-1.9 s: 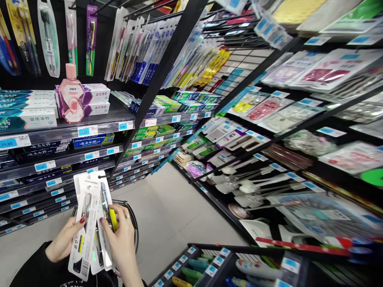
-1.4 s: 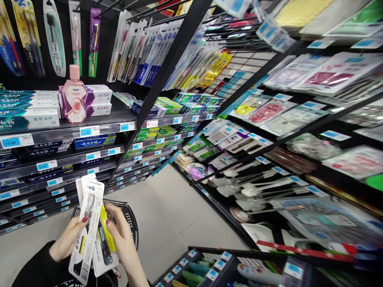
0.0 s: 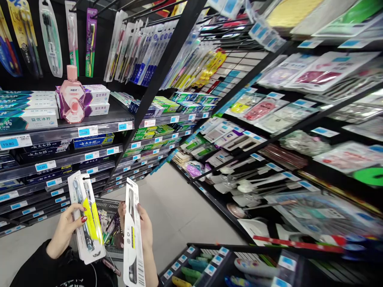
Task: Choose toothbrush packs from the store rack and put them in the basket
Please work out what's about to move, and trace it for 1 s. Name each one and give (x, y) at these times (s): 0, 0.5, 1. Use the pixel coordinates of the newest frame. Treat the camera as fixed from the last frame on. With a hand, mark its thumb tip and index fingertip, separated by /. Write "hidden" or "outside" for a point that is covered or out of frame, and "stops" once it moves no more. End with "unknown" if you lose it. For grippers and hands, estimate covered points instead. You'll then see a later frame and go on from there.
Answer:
white and yellow pack with dark toothbrush: (133, 234) (115, 232) (102, 227)
left hand: (85, 216)/(83, 212) (91, 220)/(92, 221) (95, 229)/(97, 210)
right hand: (136, 203)/(123, 204) (116, 206)/(118, 194) (95, 206)/(106, 190)

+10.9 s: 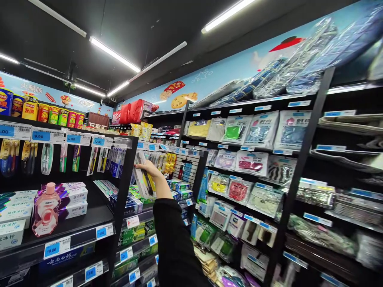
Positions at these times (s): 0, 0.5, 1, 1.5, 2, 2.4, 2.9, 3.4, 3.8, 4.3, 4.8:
second bunch of toothbrush packs: (144, 177) (145, 172) outside hidden hidden hidden hidden hidden hidden hidden hidden
right hand: (134, 166)/(134, 162) (139, 167)/(138, 160) (126, 274)/(121, 259) outside outside outside outside outside outside outside unknown

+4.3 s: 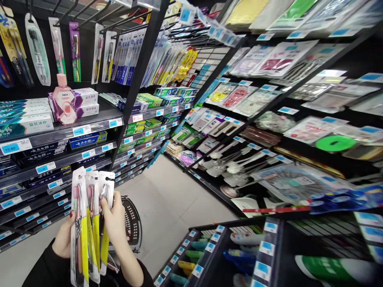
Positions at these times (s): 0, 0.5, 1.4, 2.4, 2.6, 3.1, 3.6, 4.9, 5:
bunch of white and yellow toothbrush packs: (88, 227) (88, 224) (83, 219) (91, 215) (89, 218) (89, 220) (88, 224) (96, 224) (96, 224)
white and yellow pack with pink toothbrush: hidden (90, 227) (129, 210) (110, 214) (105, 218) (102, 216) hidden hidden hidden
left hand: (78, 210)/(91, 210) (85, 211)/(88, 214) (82, 205)/(85, 207) (76, 206)/(83, 205) (75, 206)/(82, 201) (85, 214)/(92, 212) (74, 209)/(89, 213) (85, 219)/(85, 208) (84, 218)/(85, 204)
right hand: (106, 195)/(107, 196) (90, 217)/(93, 217) (118, 196)/(121, 201) (118, 201)/(115, 207) (111, 205)/(108, 211) (108, 209)/(107, 204) (93, 222)/(94, 216) (116, 208)/(115, 214) (112, 214)/(109, 211)

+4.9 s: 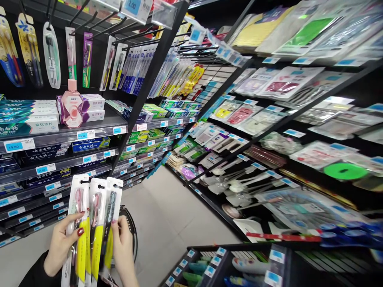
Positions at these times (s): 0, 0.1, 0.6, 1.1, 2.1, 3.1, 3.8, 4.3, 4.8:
bunch of white and yellow toothbrush packs: (92, 233) (91, 233) (91, 233) (85, 230) (86, 229) (73, 225) (75, 226) (79, 228) (81, 226)
white and yellow pack with pink toothbrush: hidden hidden hidden hidden (88, 229) (123, 215) (98, 227) hidden hidden
left hand: (80, 226)/(82, 214) (80, 225)/(82, 210) (89, 226)/(73, 200) (83, 217)/(81, 203) (79, 213)/(86, 204) (73, 212)/(71, 192) (71, 216)/(77, 205) (76, 220)/(79, 209) (75, 207)/(87, 208)
right hand: (114, 218)/(112, 224) (109, 224)/(106, 220) (98, 227)/(101, 214) (94, 224)/(98, 211) (94, 222)/(93, 224) (115, 204)/(117, 205) (104, 214)/(102, 220) (94, 218)/(90, 218) (89, 218)/(88, 225)

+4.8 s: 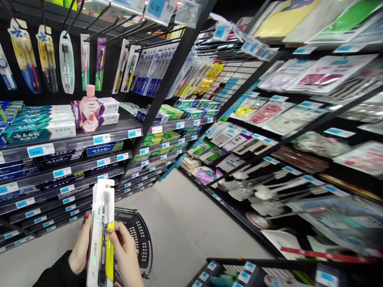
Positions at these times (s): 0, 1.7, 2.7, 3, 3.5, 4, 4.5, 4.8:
bunch of white and yellow toothbrush packs: (102, 235) (108, 233) (106, 234) (104, 234) (101, 235) (112, 235) (112, 239) (112, 241)
white and yellow pack with pink toothbrush: hidden hidden (108, 234) (132, 231) (148, 232) (126, 235) hidden hidden
left hand: (94, 214)/(106, 216) (101, 220)/(99, 209) (100, 212)/(104, 210) (104, 212)/(105, 203) (99, 213)/(96, 203) (107, 221)/(106, 207) (109, 224)/(111, 211) (112, 228)/(115, 214)

